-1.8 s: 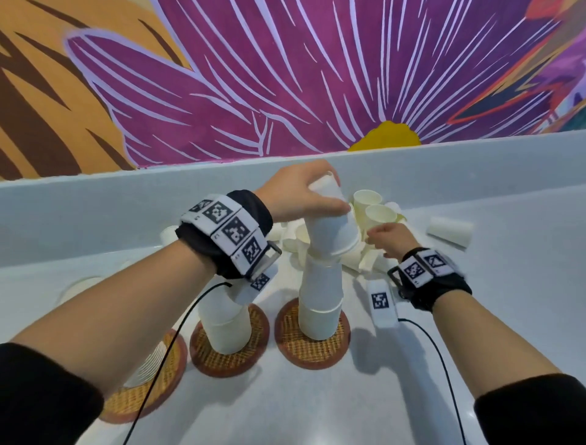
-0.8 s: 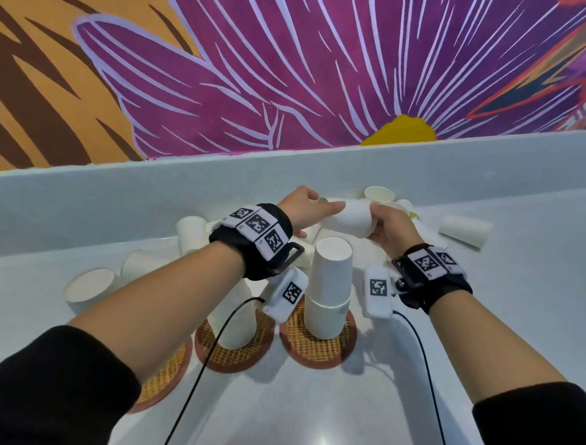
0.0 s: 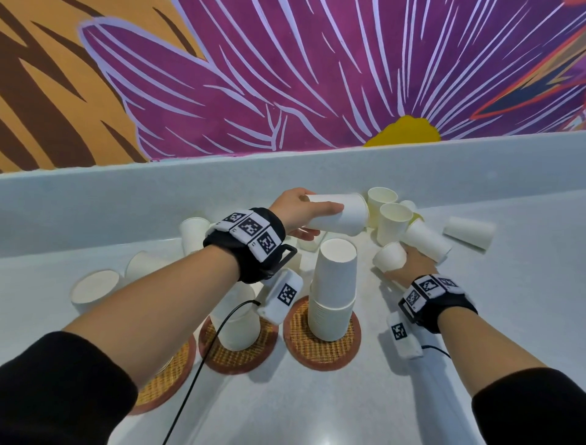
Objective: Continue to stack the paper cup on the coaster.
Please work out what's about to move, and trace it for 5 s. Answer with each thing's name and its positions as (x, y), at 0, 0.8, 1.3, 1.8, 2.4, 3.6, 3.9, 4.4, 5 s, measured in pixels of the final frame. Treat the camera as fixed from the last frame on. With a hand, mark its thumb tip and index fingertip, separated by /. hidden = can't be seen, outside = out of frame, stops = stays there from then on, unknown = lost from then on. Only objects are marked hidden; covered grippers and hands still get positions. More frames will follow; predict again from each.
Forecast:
white paper cup: (339, 213) (312, 158) (226, 180) (223, 260) hidden hidden hidden hidden hidden
white paper cup: (391, 257) (345, 213) (270, 242) (237, 220) (229, 284) stops
white paper cup: (145, 266) hidden hidden hidden hidden (168, 274) (154, 229) (88, 140) (112, 176)
white paper cup: hidden hidden hidden hidden (289, 231) (260, 211) (256, 208) (181, 177) (151, 177)
left hand: (340, 204)/(321, 200) (302, 171)/(298, 172) (238, 158)/(220, 157) (198, 231)/(208, 217) (183, 206)/(192, 213) (152, 288)/(171, 264) (151, 243)/(162, 223) (85, 137)/(106, 148) (86, 151)/(90, 161)
right hand: (377, 272)/(397, 256) (322, 240)/(334, 186) (250, 274)/(256, 210) (210, 214)/(243, 162) (216, 220)/(229, 222) (270, 240)/(275, 236) (252, 183)/(261, 185) (208, 167)/(212, 166) (150, 174)/(153, 169)

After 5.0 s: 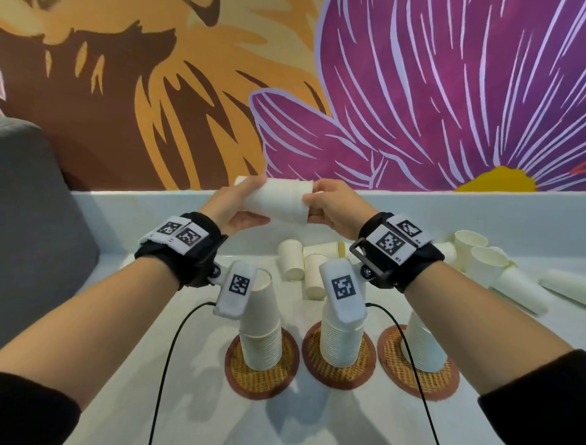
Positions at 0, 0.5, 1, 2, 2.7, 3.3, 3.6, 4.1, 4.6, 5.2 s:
white paper cup: (273, 199) (249, 240) (255, 294) stops
white paper cup: (307, 202) (255, 274) hidden hidden hidden hidden hidden hidden hidden hidden
white paper cup: (291, 259) (291, 259) (291, 259) (294, 264) (298, 225) (292, 239) (286, 244) (278, 243) (291, 202) (347, 287)
white paper cup: (314, 275) (314, 275) (314, 275) (313, 278) (333, 244) (311, 237) (300, 242) (296, 243) hidden hidden
white paper cup: (322, 250) (322, 250) (322, 250) (322, 250) (322, 250) (322, 250) (326, 252) (314, 243) (314, 208) hidden
left hand: (266, 180)/(258, 187) (267, 227)/(259, 194) (285, 214)/(283, 224) (291, 281)/(298, 247) (283, 221)/(297, 229) (287, 229)/(290, 237) (278, 236)/(282, 242) (273, 229)/(270, 238) (298, 180)/(292, 191) (373, 301)/(374, 270)
right hand: (307, 200)/(302, 197) (320, 222)/(320, 233) (345, 244)/(346, 252) (324, 268)/(326, 271) (350, 253)/(345, 258) (325, 233)/(325, 242) (335, 253)/(345, 250) (326, 239)/(327, 242) (312, 211)/(314, 218) (406, 275)/(424, 259)

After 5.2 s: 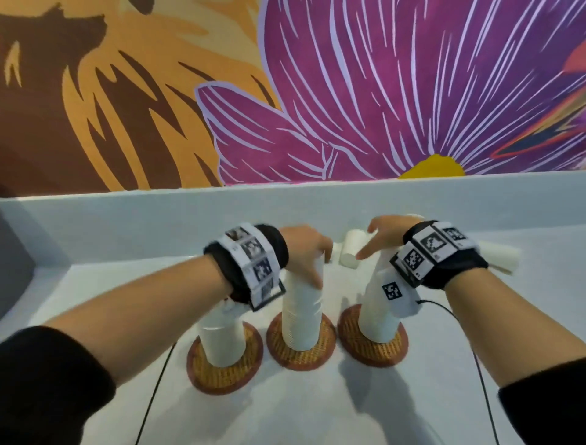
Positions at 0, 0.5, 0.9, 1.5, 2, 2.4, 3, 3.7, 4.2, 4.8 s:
white paper cup: (426, 243) (426, 243) (426, 243) (426, 243) (409, 241) (433, 250) (423, 251) (457, 270) hidden hidden
white paper cup: hidden hidden hidden (455, 258) (436, 262) (444, 254) (444, 253) (459, 290) (446, 262) (425, 215)
white paper cup: (499, 257) (499, 257) (499, 257) (499, 257) (499, 257) (499, 257) (482, 256) (451, 248) (450, 250) (405, 242)
left hand: (327, 283)/(328, 255) (383, 247)/(375, 241) (482, 267)/(474, 268) (441, 265)/(437, 240) (422, 249)/(416, 250) (437, 239)/(432, 248) (433, 241)/(432, 256) (480, 279)/(435, 243) (487, 261)/(447, 224) (450, 196)/(430, 182)
right hand: (357, 257)/(372, 241) (413, 234)/(415, 246) (470, 284)/(469, 287) (472, 266)/(470, 252) (435, 271)/(441, 251) (452, 276)/(444, 247) (498, 253)/(528, 252) (480, 223)/(475, 239) (457, 241)/(455, 247) (424, 222)/(423, 231)

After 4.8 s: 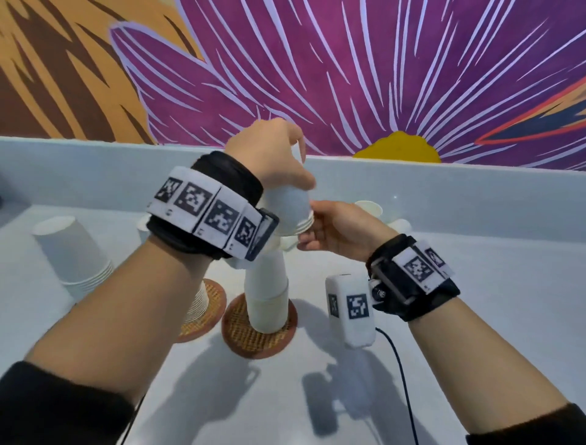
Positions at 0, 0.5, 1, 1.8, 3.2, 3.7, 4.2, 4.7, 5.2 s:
white paper cup: (330, 222) (330, 222) (330, 222) (330, 222) (330, 222) (318, 223) (385, 210) (354, 179) hidden
white paper cup: (368, 209) (368, 209) (368, 209) (357, 212) (381, 218) (375, 236) (392, 229) hidden hidden
white paper cup: (288, 197) (275, 267) (261, 256) stops
white paper cup: (400, 227) (400, 227) (400, 227) (404, 229) (387, 230) (386, 243) (399, 242) (378, 186) (186, 157)
left hand: (319, 177)/(304, 158) (308, 252)/(292, 236) (375, 232)/(374, 227) (372, 220)/(368, 216) (356, 210)/(351, 210) (339, 226)/(335, 220) (374, 198)/(362, 201) (339, 148)/(331, 158) (156, 164)/(171, 162)
right hand: (305, 207)/(291, 217) (299, 263)/(297, 266) (380, 252)/(377, 253) (415, 238)/(415, 245) (375, 248)/(385, 232) (383, 265)/(388, 240) (388, 261)/(397, 235) (363, 199)/(401, 178) (182, 138)/(197, 115)

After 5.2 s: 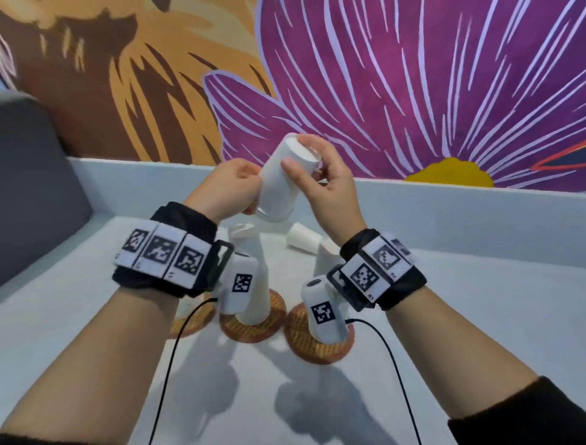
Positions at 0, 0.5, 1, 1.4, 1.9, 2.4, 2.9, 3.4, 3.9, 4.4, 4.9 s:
white paper cup: (305, 239) (305, 239) (305, 239) (300, 235) (295, 232) (290, 228) (311, 211) (332, 169) (240, 198) (242, 247) (238, 249)
white paper cup: (341, 247) (341, 247) (341, 247) (341, 247) (341, 247) (343, 250) (357, 235) (346, 181) (238, 230) hidden hidden
white paper cup: (286, 177) (152, 193) (165, 239) (165, 239) (165, 239) (165, 239) (165, 239) (165, 239) (165, 239) (165, 239) hidden
left hand: (259, 183)/(268, 181) (171, 218)/(170, 199) (182, 218)/(173, 204) (296, 167)/(290, 172) (322, 212)/(315, 209) (313, 244)/(312, 237) (315, 206)/(308, 195) (334, 148)/(321, 151) (262, 183)/(261, 167) (263, 255)/(263, 223) (246, 226)/(247, 208)
right hand: (288, 162)/(297, 144) (137, 200)/(150, 173) (156, 199)/(171, 203) (309, 165)/(309, 171) (374, 226)/(377, 228) (347, 248)/(358, 243) (376, 245)/(369, 245) (356, 176)/(348, 170) (255, 224)/(266, 234) (266, 232)/(266, 226) (272, 210)/(271, 210)

